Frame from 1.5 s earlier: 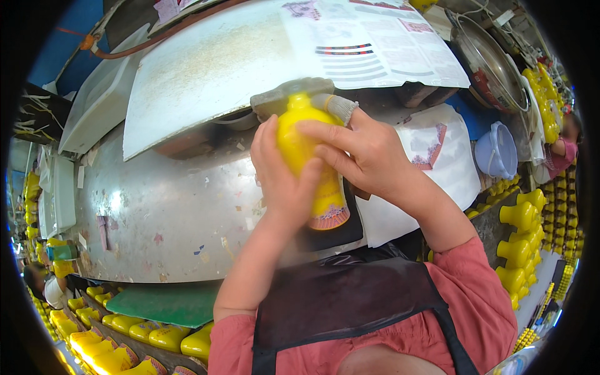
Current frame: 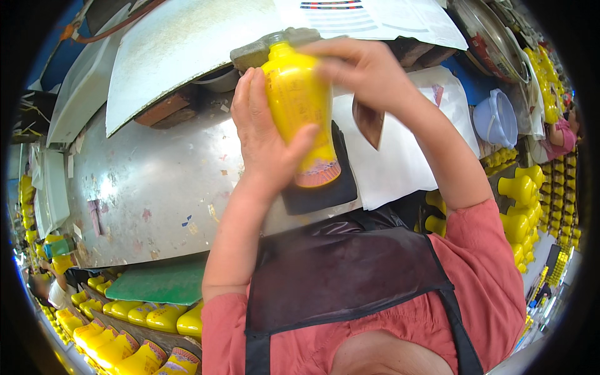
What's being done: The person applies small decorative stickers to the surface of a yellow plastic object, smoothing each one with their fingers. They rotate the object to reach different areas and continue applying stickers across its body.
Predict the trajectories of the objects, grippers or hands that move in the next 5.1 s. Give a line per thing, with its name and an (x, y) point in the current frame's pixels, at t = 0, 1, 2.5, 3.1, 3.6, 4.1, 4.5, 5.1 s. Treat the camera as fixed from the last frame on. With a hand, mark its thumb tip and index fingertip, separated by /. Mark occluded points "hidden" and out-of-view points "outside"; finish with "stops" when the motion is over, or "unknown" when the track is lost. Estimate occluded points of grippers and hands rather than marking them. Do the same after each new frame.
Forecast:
yellow vase-shaped bottle: (302, 114) (297, 113) (297, 112) (303, 111) (305, 126) (305, 122) (303, 122) (306, 115)
flat brown scraper: (368, 122) (355, 173) hidden (323, 38) (347, 146) (352, 147) (353, 148) (292, 47)
left hand: (311, 127)/(258, 71) (283, 141)/(246, 101) (249, 131)/(250, 97) (275, 66)/(264, 57) (271, 66)/(273, 62) (273, 72)/(270, 60) (274, 70)/(269, 60) (270, 83)/(268, 65)
right hand: (322, 59)/(309, 43) (326, 128)/(333, 90) (316, 195)/(303, 186) (326, 40)/(317, 23) (300, 103)/(292, 59) (302, 105)/(295, 53) (303, 107)/(296, 54) (303, 40)/(290, 17)

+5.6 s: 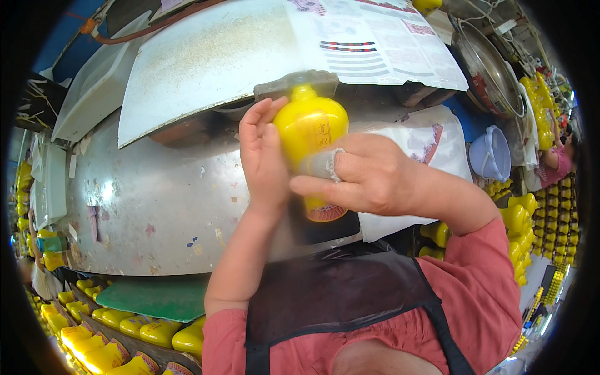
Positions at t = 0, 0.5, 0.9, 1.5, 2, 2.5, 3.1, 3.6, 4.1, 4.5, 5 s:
yellow vase-shaped bottle: (314, 142) (319, 154) (314, 142) (318, 151) (313, 149) (317, 151) (314, 145) (308, 148) (308, 145) stops
flat brown scraper: (319, 93) (323, 95) (306, 170) (308, 221) (338, 163) (320, 104) (288, 91) (340, 116) (357, 152) (342, 167) (328, 184)
left hand: (270, 124)/(267, 100) (305, 112)/(289, 93) (280, 98)/(288, 90) (309, 127)/(296, 97) (284, 122)/(277, 98) (322, 147)/(280, 98) (320, 148)/(261, 105) (327, 185)/(264, 138) (333, 197)/(303, 150) (329, 197)/(288, 150) (321, 198)/(289, 154)
right hand: (329, 164)/(293, 162) (335, 94)/(335, 76) (334, 179)/(322, 173) (332, 216)/(327, 216) (346, 168)/(348, 154) (328, 96)/(322, 80) (294, 76)/(289, 71) (350, 110)/(348, 90) (347, 174)/(354, 163) (344, 188)/(347, 185) (336, 197)/(336, 191)

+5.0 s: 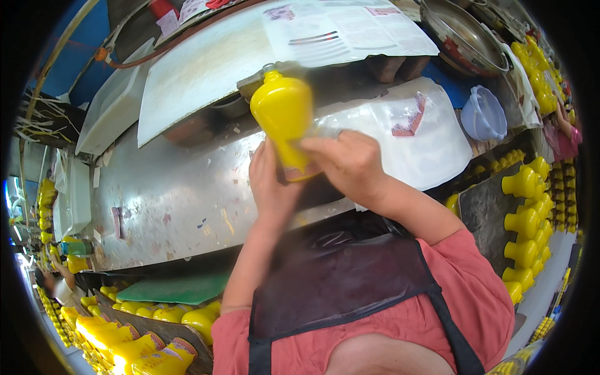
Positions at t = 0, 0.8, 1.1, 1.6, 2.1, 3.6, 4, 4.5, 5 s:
flat brown scraper: (302, 148) (341, 128) (300, 143) (297, 110) (281, 76) (347, 85) (333, 72) (345, 82) (367, 103)
thin dark red decal strip: (314, 40) (314, 40) (314, 40) (314, 40) (314, 40) (314, 40) (300, 40) (272, 42) (287, 57)
left hand: (309, 171)/(271, 132) (315, 171)/(269, 128) (289, 149)/(245, 118) (265, 108)/(260, 94) (280, 100)/(267, 87) (279, 133)/(240, 111) (285, 126)/(250, 103) (277, 59)/(291, 64) (283, 83)/(289, 84)
right hand: (313, 160)/(308, 152) (342, 129)/(341, 114) (316, 141)/(310, 127) (307, 119)/(297, 105) (282, 69)/(278, 62) (330, 59)/(331, 57) (315, 47)/(316, 46) (311, 51)/(296, 44) (305, 60)/(292, 68)

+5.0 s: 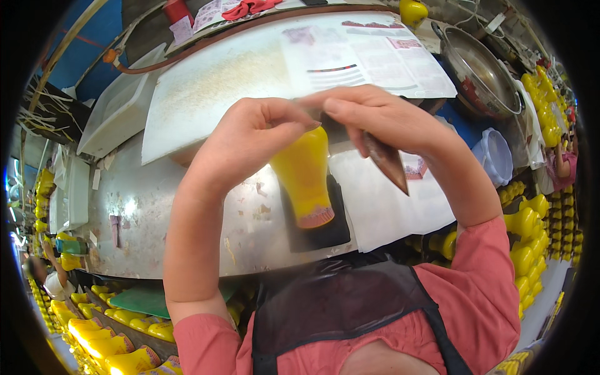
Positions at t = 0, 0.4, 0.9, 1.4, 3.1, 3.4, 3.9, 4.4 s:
yellow vase-shaped bottle: (304, 171) (304, 171) (304, 171) (311, 183) (313, 197) (315, 196) (314, 197) (309, 197)
flat brown scraper: (386, 161) (347, 153) (348, 164) (369, 188) (378, 199) (378, 201) (376, 201) (371, 205)
thin dark red decal strip: (317, 120) (293, 120) (291, 126) (308, 149) (297, 187) (295, 190) (296, 193) (304, 198)
left hand: (302, 129)/(307, 128) (280, 126)/(276, 132) (282, 126)/(278, 134) (289, 145)/(282, 145) (281, 165)/(276, 161) (287, 161)/(284, 157) (296, 179)/(290, 163) (285, 157)/(294, 140)
right hand: (329, 108)/(313, 111) (306, 117)/(316, 123) (312, 123)/(323, 126) (330, 143)/(334, 144) (331, 172)/(322, 153) (332, 174)/(325, 155) (329, 170)/(321, 152) (322, 170)/(325, 156)

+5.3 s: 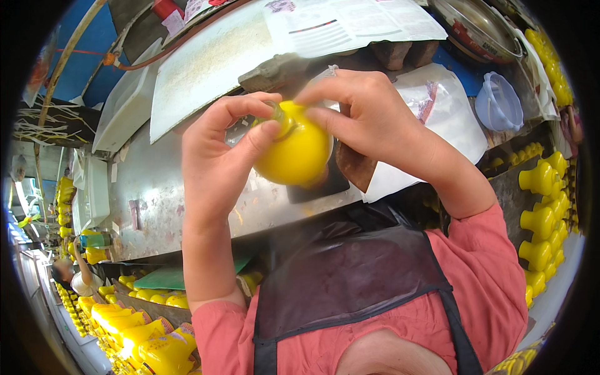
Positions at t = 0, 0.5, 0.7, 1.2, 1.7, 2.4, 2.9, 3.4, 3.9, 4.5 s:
yellow vase-shaped bottle: (295, 150) (288, 145) (284, 144) (282, 143) (280, 142) (281, 141) (282, 139) (288, 131) (286, 134) (279, 125)
flat brown scraper: (356, 165) (346, 150) (339, 146) (331, 156) (326, 156) (324, 157) (324, 158) (343, 136) (338, 140) (326, 127)
thin dark red decal strip: (289, 130) (276, 128) (272, 125) (272, 121) (273, 119) (274, 118) (275, 115) (276, 108) (275, 108) (264, 99)
left hand: (279, 124)/(268, 113) (262, 129)/(261, 100) (261, 132)/(261, 100) (265, 127)/(260, 93) (269, 123)/(264, 90) (269, 122)/(265, 90) (269, 119)/(262, 89) (267, 115)/(258, 83) (270, 112)/(260, 88) (250, 94)/(251, 71)
right hand: (310, 111)/(303, 102) (296, 117)/(288, 104) (287, 114)/(288, 101) (290, 107)/(284, 97) (285, 107)/(295, 100) (286, 106)/(295, 101) (289, 103)/(293, 99) (293, 99)/(291, 92) (284, 101)/(288, 93) (273, 85)/(282, 84)

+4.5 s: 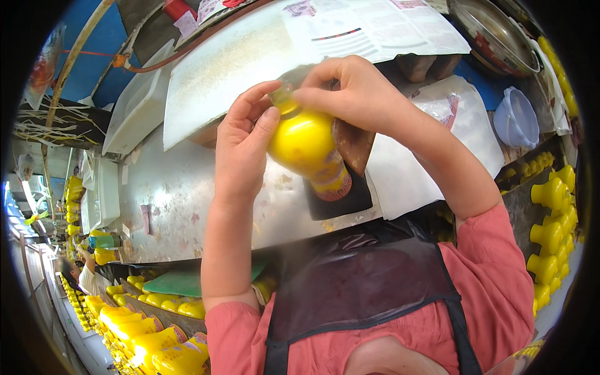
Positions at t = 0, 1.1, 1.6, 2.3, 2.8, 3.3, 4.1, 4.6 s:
yellow vase-shaped bottle: (306, 142) (305, 156) (315, 173) (317, 168) (318, 157) (314, 154) (310, 161) (312, 163)
flat brown scraper: (354, 146) (360, 188) (367, 207) (367, 193) (367, 185) (372, 164) hidden hidden
thin dark red decal strip: (290, 113) (296, 128) (312, 150) (316, 148) (312, 134) (305, 130) (307, 141) (310, 143)
left hand: (275, 108)/(276, 83) (290, 110)/(278, 101) (301, 138)/(292, 129) (301, 142)/(290, 128) (301, 134)/(294, 107) (302, 134)/(292, 100) (295, 134)/(282, 123) (297, 137)/(285, 125)
right hand: (300, 100)/(308, 98) (329, 138)/(309, 125) (338, 162)/(328, 148) (336, 182)/(319, 178) (327, 130)/(322, 112) (316, 125)/(308, 110) (339, 163)/(314, 149) (340, 170)/(327, 161)

